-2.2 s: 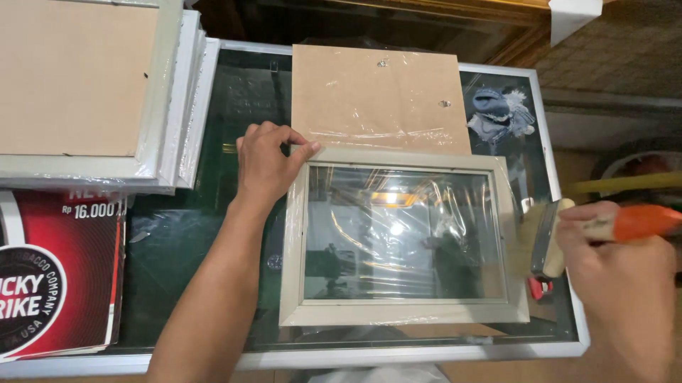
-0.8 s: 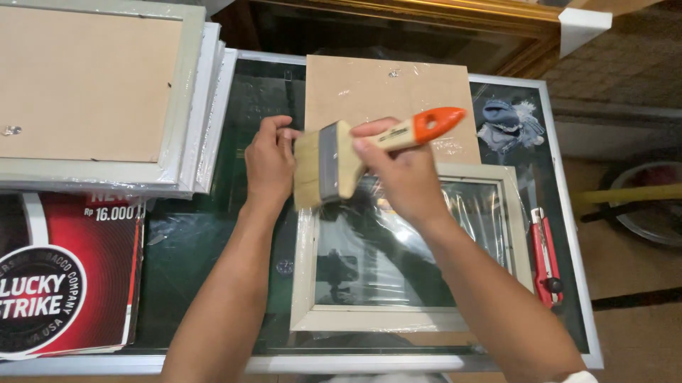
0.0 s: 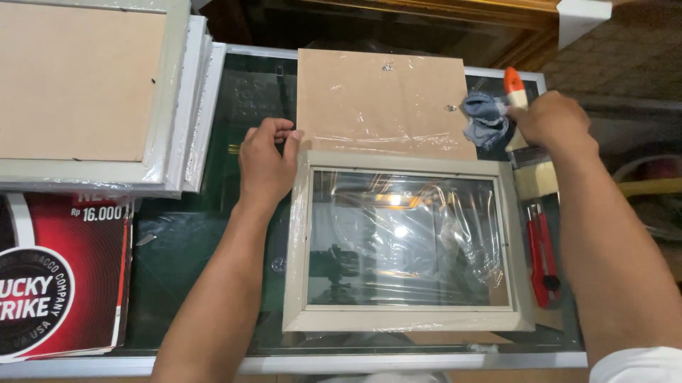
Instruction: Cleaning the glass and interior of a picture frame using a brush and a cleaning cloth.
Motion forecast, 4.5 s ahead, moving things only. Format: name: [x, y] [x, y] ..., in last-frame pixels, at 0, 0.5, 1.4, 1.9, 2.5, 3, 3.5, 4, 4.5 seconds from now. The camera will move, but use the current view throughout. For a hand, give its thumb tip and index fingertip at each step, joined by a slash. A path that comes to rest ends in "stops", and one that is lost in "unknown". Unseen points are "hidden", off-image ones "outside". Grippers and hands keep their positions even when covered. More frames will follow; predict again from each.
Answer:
blue cleaning cloth: [487, 119] [496, 104] [428, 222] [415, 217] [393, 195] [471, 219] [330, 199] [460, 210] [374, 217]
left hand: [296, 137]/[288, 128] [303, 144]/[298, 146] [308, 149]/[302, 147] [316, 154]/[307, 152] stops
right hand: [511, 111]/[538, 129] [510, 114]/[500, 98] [435, 248]/[423, 211] [407, 242]/[421, 203] [397, 227]/[393, 207] [485, 229]/[482, 210] [331, 212]/[329, 189] [459, 222]/[471, 209] [375, 234]/[384, 217]

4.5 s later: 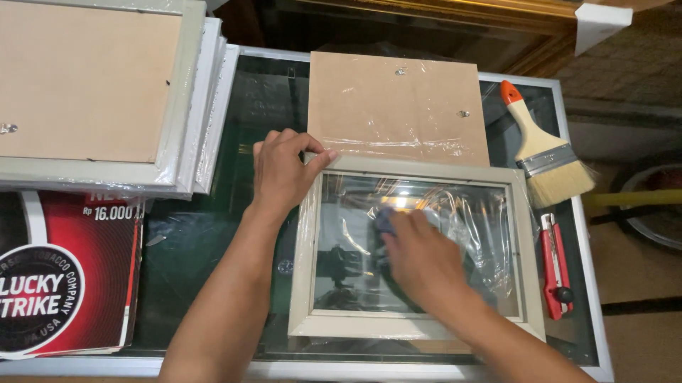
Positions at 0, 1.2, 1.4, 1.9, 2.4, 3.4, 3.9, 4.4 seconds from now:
blue cleaning cloth: [387, 221] [503, 280] [393, 249] [463, 229] [421, 222] [333, 207] [335, 289] [328, 192]
right hand: [384, 238]/[394, 222] [499, 288]/[521, 266] [390, 264]/[404, 234] [457, 243]/[462, 229] [394, 267]/[370, 222] [350, 225]/[329, 199] [355, 303]/[326, 291] [339, 192]/[325, 192]

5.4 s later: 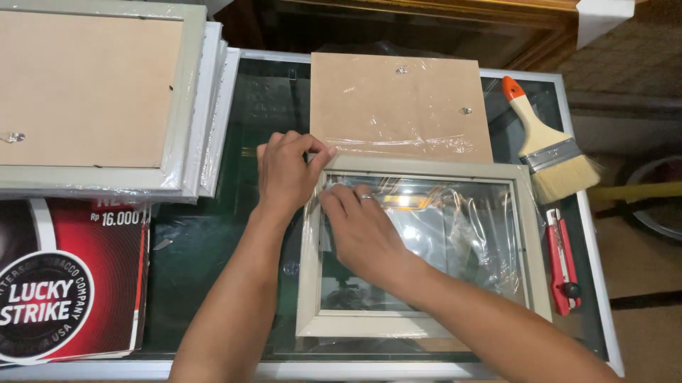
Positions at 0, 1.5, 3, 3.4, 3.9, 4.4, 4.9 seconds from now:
blue cleaning cloth: hidden [498, 215] [332, 244] [488, 282] [334, 224] [347, 288] [370, 230]
right hand: [336, 215]/[324, 197] [499, 235]/[497, 209] [352, 264]/[330, 239] [511, 306]/[486, 283] [347, 235]/[332, 218] [367, 302]/[347, 289] [393, 251]/[376, 227]

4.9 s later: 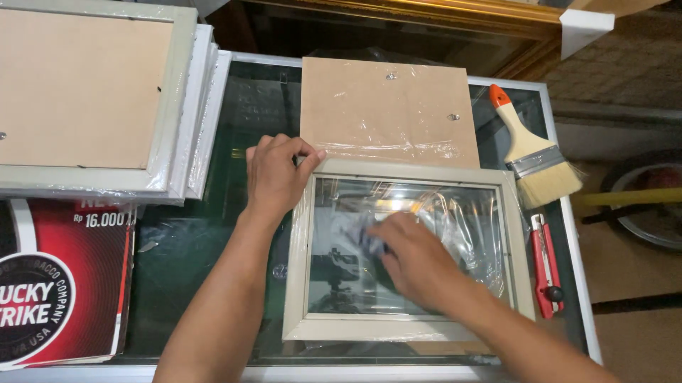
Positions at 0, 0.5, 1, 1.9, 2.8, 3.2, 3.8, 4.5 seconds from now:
blue cleaning cloth: [363, 235] [396, 189] [429, 214] [459, 198] [439, 210] [345, 205] [351, 234] [474, 257]
right hand: [385, 257]/[369, 233] [412, 206]/[402, 183] [447, 231]/[435, 209] [458, 218]/[467, 196] [440, 235]/[440, 212] [353, 231]/[344, 216] [360, 258]/[349, 237] [472, 270]/[466, 247]

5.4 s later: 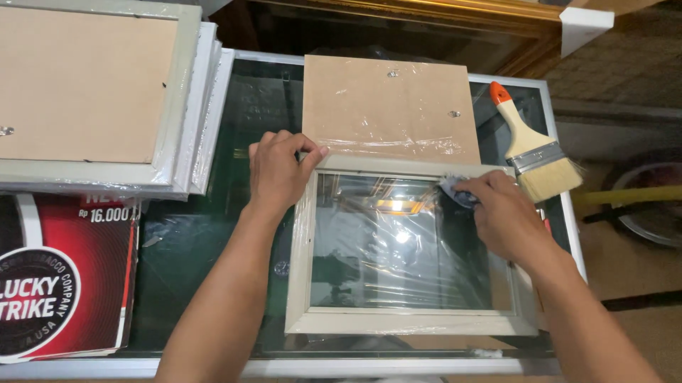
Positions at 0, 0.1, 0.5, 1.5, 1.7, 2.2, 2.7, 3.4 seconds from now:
blue cleaning cloth: [458, 191] [459, 198] [457, 282] [401, 178] [376, 265] [367, 188] [333, 181] [366, 244]
left hand: [322, 152]/[313, 157] [322, 152]/[312, 156] [323, 153]/[314, 158] [323, 154]/[315, 155] [322, 150]/[313, 154] [325, 154]/[315, 157] [328, 157]/[317, 158] [323, 154]/[308, 137]
right hand: [486, 210]/[459, 192] [491, 224]/[461, 204] [491, 308]/[454, 293] [419, 197]/[402, 179] [397, 290]/[368, 274] [383, 210]/[361, 200] [347, 199]/[332, 191] [378, 266]/[360, 246]

